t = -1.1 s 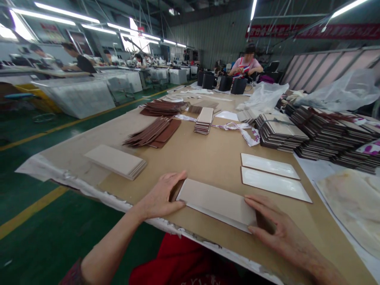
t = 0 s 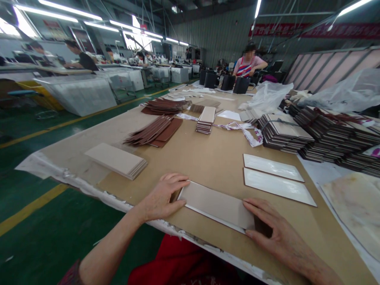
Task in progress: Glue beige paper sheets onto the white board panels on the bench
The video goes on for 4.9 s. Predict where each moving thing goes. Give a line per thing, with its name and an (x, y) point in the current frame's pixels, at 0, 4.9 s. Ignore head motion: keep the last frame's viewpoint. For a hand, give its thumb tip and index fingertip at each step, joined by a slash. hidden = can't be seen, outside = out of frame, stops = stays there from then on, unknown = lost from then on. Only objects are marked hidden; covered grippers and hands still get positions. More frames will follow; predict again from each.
white board panel: (214, 212) (209, 114)
beige paper sheet: (216, 204) (209, 114)
right hand: (251, 228)/(244, 204) (322, 185)/(317, 176)

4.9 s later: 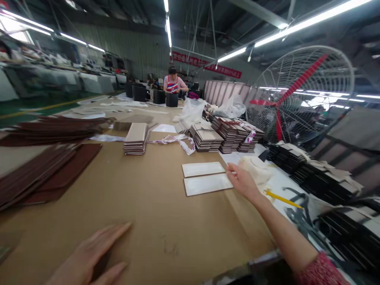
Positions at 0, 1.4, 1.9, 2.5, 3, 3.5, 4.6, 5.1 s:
white board panel: (208, 184) (170, 238) (170, 238) (170, 238) (170, 238) (168, 246) (168, 240) (164, 240)
beige paper sheet: hidden outside outside (84, 267) (183, 187) (172, 230) (168, 233) (164, 236)
left hand: (117, 255)/(127, 223) outside outside outside/(137, 232) (107, 257)/(102, 204) (120, 270)/(123, 222) (122, 267)/(129, 231) (125, 265)/(130, 236)

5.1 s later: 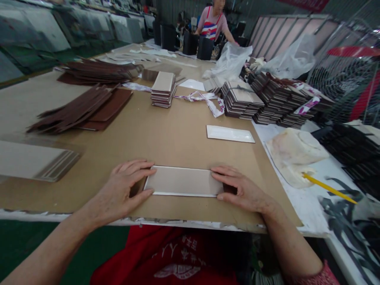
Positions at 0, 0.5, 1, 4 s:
white board panel: (183, 184) (184, 183) (184, 183) (165, 71)
beige paper sheet: (183, 181) (184, 181) (184, 182) (166, 70)
left hand: (152, 190)/(156, 172) (149, 190)/(156, 174) (174, 223)/(180, 179) (166, 167)/(171, 150)
right hand: (220, 197)/(211, 176) (221, 194)/(211, 179) (198, 208)/(196, 180) (261, 139)/(261, 131)

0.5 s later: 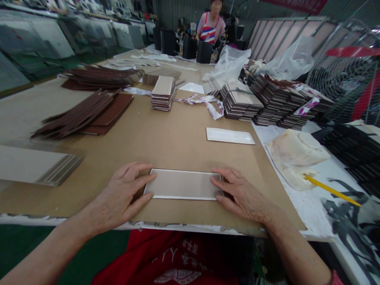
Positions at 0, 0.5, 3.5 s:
white board panel: (183, 186) (184, 186) (165, 76)
beige paper sheet: (183, 184) (184, 185) (165, 75)
left hand: (149, 194)/(156, 177) (174, 227)/(180, 182) (166, 170)/(171, 153)
right hand: (221, 197)/(211, 181) (198, 212)/(196, 183) (262, 141)/(261, 133)

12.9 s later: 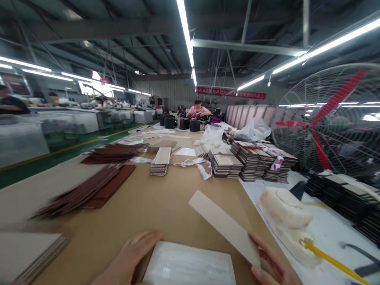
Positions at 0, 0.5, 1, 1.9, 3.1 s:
white board panel: (190, 267) (190, 275) (191, 276) (193, 270) (188, 267)
beige paper sheet: (226, 226) (203, 247) (195, 262) (193, 263) (188, 263)
left hand: (147, 281)/(161, 230) (149, 284)/(158, 227) outside/(159, 232) (154, 282)/(162, 236) (152, 276)/(162, 241)
right hand: (257, 260)/(253, 233) (238, 269)/(230, 235) (234, 282)/(225, 244) (230, 282)/(220, 245) outside/(217, 254)

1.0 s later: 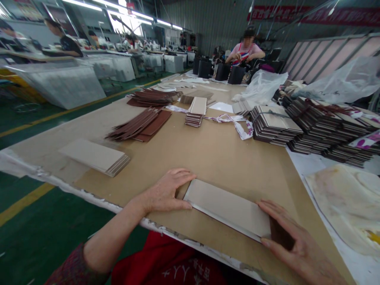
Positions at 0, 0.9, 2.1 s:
white board panel: (224, 216) (224, 211) (219, 208)
beige paper sheet: (228, 207) (225, 208) (220, 206)
right hand: (264, 234)/(260, 205) (259, 232)/(254, 204) (261, 241)/(252, 210)

